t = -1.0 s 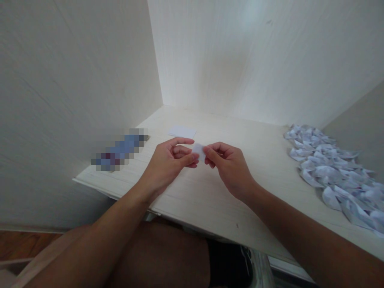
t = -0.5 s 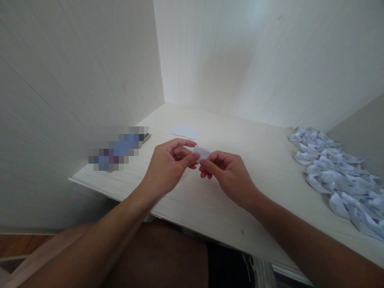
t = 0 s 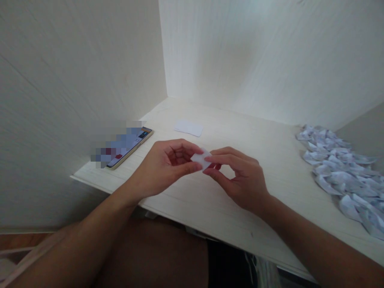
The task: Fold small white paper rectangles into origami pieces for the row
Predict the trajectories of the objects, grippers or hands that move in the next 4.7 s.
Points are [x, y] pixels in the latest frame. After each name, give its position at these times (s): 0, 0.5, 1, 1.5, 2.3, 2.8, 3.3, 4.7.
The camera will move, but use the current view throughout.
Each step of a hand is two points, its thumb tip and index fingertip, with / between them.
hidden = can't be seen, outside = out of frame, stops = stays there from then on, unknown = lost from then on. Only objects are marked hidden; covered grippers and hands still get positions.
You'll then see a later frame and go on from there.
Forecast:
small folded white paper: [202, 160] [203, 159] [205, 159] [211, 156] [211, 157] [211, 158] [213, 160] [212, 162]
left hand: [204, 167]/[205, 154] [201, 167]/[204, 153] [206, 169]/[203, 157] [211, 166]/[208, 156] [211, 164]/[215, 162] [209, 159]/[208, 159] [213, 161]/[212, 159] [215, 158]/[213, 155]
right hand: [205, 169]/[202, 162] [204, 172]/[205, 161] [207, 169]/[208, 164] [216, 162]/[211, 161] [215, 161]/[213, 164] [215, 159]/[218, 164] [215, 159]/[219, 166] [212, 156]/[214, 157]

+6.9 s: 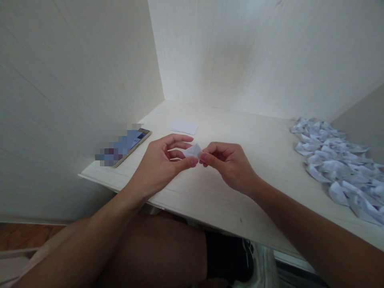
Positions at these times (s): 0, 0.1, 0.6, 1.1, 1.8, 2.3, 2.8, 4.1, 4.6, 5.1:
small folded white paper: [193, 152] [193, 151] [193, 151] [195, 148] [198, 151] [201, 156] [199, 152] [198, 149] stops
left hand: [201, 161]/[194, 142] [201, 159]/[194, 142] [202, 159]/[195, 143] [200, 156]/[195, 142] [200, 149]/[199, 156] [202, 154]/[203, 164] [205, 153]/[201, 157] [196, 149]/[198, 145] [195, 149]/[199, 146] [195, 149]/[200, 147]
right hand: [195, 155]/[202, 164] [195, 154]/[202, 163] [195, 154]/[201, 161] [197, 149]/[206, 160] [199, 149]/[201, 151] [200, 151]/[200, 151] [198, 150]/[196, 146] [197, 153]/[194, 146] [200, 148]/[193, 149] [200, 149]/[191, 147]

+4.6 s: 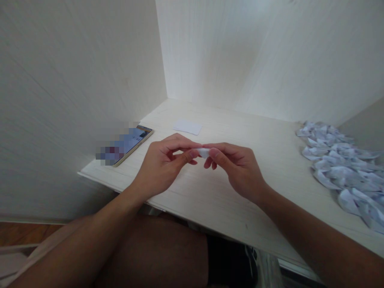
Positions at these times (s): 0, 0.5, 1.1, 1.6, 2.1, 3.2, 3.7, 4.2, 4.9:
small folded white paper: [203, 152] [203, 152] [205, 150] [205, 151] [205, 152] [204, 151] [204, 152] [201, 157] [202, 161]
left hand: [201, 151]/[205, 148] [201, 151]/[206, 149] [199, 150]/[207, 148] [200, 150]/[207, 148] [211, 153]/[210, 153] [202, 148]/[202, 145] [203, 150]/[203, 151] [203, 156]/[202, 157] [205, 159]/[203, 161]
right hand: [206, 149]/[199, 150] [206, 150]/[197, 148] [208, 150]/[199, 145] [209, 150]/[197, 148] [208, 151]/[201, 158] [204, 153]/[199, 149] [202, 153]/[199, 150] [200, 159]/[196, 160] [201, 157]/[202, 167]

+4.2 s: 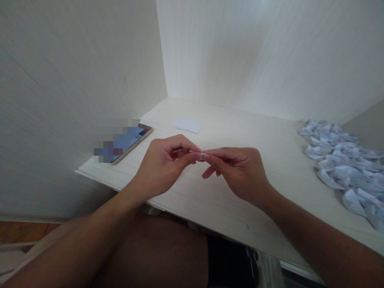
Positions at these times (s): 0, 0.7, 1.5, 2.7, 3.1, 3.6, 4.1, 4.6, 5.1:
small folded white paper: [202, 155] [203, 159] [203, 157] [203, 149] [206, 149] [205, 146] stops
left hand: [203, 154]/[203, 155] [206, 157]/[203, 159] [209, 158]/[205, 158] [202, 147]/[201, 141] [203, 147]/[202, 142] [202, 143]/[203, 141] [201, 141]/[199, 140] [201, 138]/[201, 138] [202, 137]/[201, 138]
right hand: [200, 157]/[196, 158] [202, 155]/[203, 166] [203, 154]/[209, 166] [204, 147]/[204, 152] [206, 144]/[208, 150] [209, 144]/[211, 145] stops

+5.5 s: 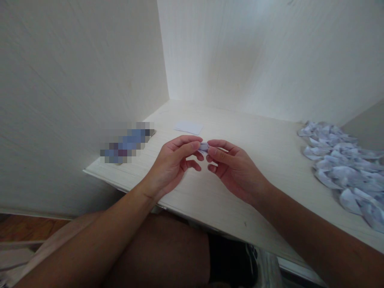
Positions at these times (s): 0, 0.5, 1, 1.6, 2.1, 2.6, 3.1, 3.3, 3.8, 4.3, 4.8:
small folded white paper: [203, 147] [204, 149] [204, 147] [203, 151] [201, 153] [198, 158] [199, 157] [199, 157] [200, 156] [204, 154] [204, 155]
left hand: [203, 142]/[202, 141] [204, 145]/[203, 142] [202, 144]/[202, 139] [201, 148]/[200, 141] [200, 153]/[199, 145] [198, 161]/[199, 152] [199, 158]/[198, 152] [200, 157]/[198, 151] [204, 153]/[201, 149] [207, 150]/[204, 146] [215, 155]/[209, 150]
right hand: [207, 149]/[208, 144] [208, 147]/[210, 143] [209, 147]/[212, 143] [206, 149]/[210, 146] [204, 157]/[205, 149] [199, 162]/[200, 160] [196, 158]/[200, 161] [197, 157]/[201, 161] [197, 151]/[201, 158] [201, 149]/[204, 155] [201, 149]/[204, 154]

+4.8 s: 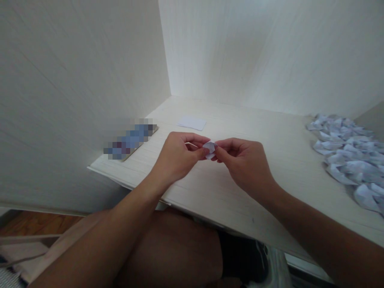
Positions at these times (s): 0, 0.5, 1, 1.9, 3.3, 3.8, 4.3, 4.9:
small folded white paper: [209, 150] [214, 147] [211, 150] [214, 150] [201, 154] [202, 155] [203, 155] [200, 160]
left hand: [221, 150]/[214, 145] [213, 146]/[215, 143] [213, 144]/[215, 144] [213, 145]/[218, 137] [194, 156]/[199, 158] [198, 154]/[202, 158] [199, 156]/[201, 158] [200, 163]/[202, 158]
right hand: [206, 144]/[208, 149] [213, 145]/[211, 149] [214, 146]/[209, 151] [215, 147]/[214, 154] [209, 157]/[204, 161] [208, 158]/[203, 162] [206, 158]/[206, 162] [202, 162]/[209, 163]

